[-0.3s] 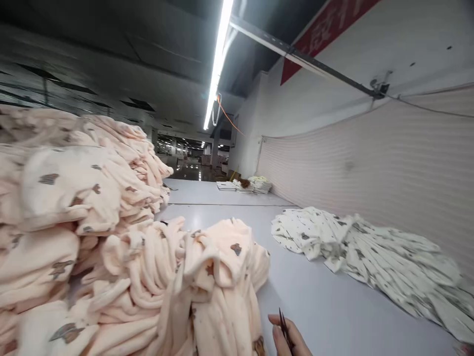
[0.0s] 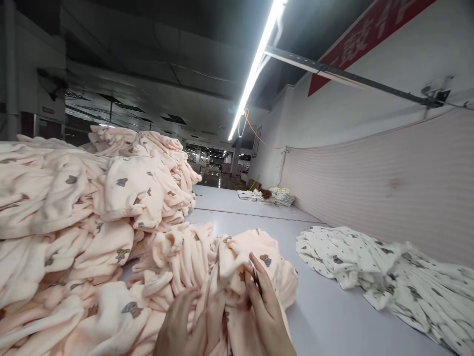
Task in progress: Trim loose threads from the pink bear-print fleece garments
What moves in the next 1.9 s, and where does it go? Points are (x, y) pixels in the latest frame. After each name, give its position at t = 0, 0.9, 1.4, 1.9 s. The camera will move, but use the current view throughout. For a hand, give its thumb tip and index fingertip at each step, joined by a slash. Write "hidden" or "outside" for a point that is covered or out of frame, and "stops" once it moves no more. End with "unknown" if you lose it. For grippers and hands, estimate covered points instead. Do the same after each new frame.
black thread snips: (256, 281) (319, 291) (306, 287) (307, 303)
pink bear-print fleece garment: (244, 287) (269, 314) (257, 296) (261, 296)
left hand: (212, 324)/(213, 302) (219, 318)/(224, 333) (216, 268)/(224, 256) (270, 354)/(265, 328)
right hand: (249, 283)/(243, 266) (310, 282)/(305, 285) (295, 284)/(290, 281) (300, 302)/(303, 302)

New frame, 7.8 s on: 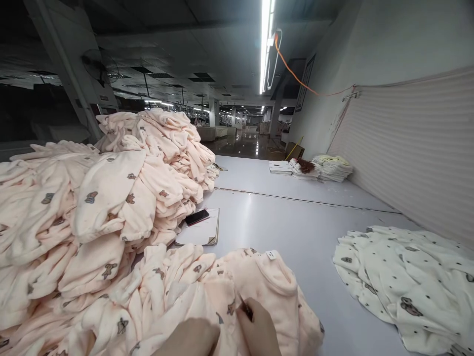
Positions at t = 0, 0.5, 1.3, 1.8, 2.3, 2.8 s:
black thread snips: (247, 310) (254, 302) (239, 284) (240, 286) (240, 290) (247, 302)
right hand: (242, 305)/(242, 311) (247, 299)/(245, 297) (245, 287)/(239, 287) (245, 289)/(240, 287) (244, 293)/(239, 288) (252, 308)/(245, 297)

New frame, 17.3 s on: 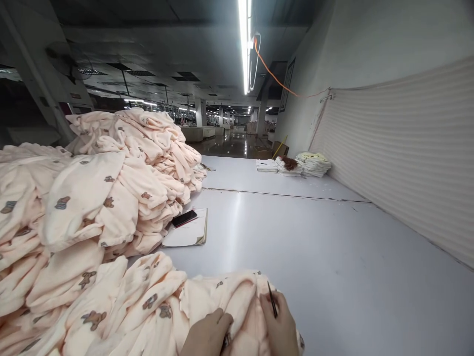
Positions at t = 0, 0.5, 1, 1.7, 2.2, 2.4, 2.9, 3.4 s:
black thread snips: (273, 301) (265, 304) (255, 308) (249, 310) (247, 314) (246, 316) (249, 307) (243, 315)
left hand: (223, 349)/(232, 330) outside/(239, 331) (232, 327)/(237, 323) (237, 318)/(236, 328) (231, 324)/(231, 329) (230, 328)/(232, 332) (230, 323)/(230, 325) (232, 322)/(232, 326)

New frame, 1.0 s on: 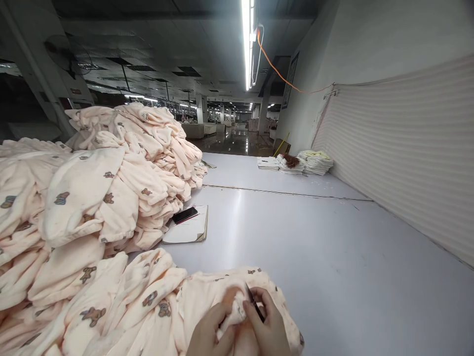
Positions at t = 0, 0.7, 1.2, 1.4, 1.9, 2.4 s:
black thread snips: (256, 305) (249, 307) (247, 311) (246, 313) (249, 304) (243, 311)
left hand: (232, 323)/(237, 319) (236, 315)/(235, 325) (230, 321)/(231, 326) (230, 324)/(232, 329) (229, 319)/(230, 321) (231, 319)/(232, 323)
right hand: (246, 301)/(249, 296) (254, 312)/(249, 310) (254, 321)/(250, 307) (253, 319)/(249, 305) (254, 306)/(247, 306) (249, 318)/(245, 308)

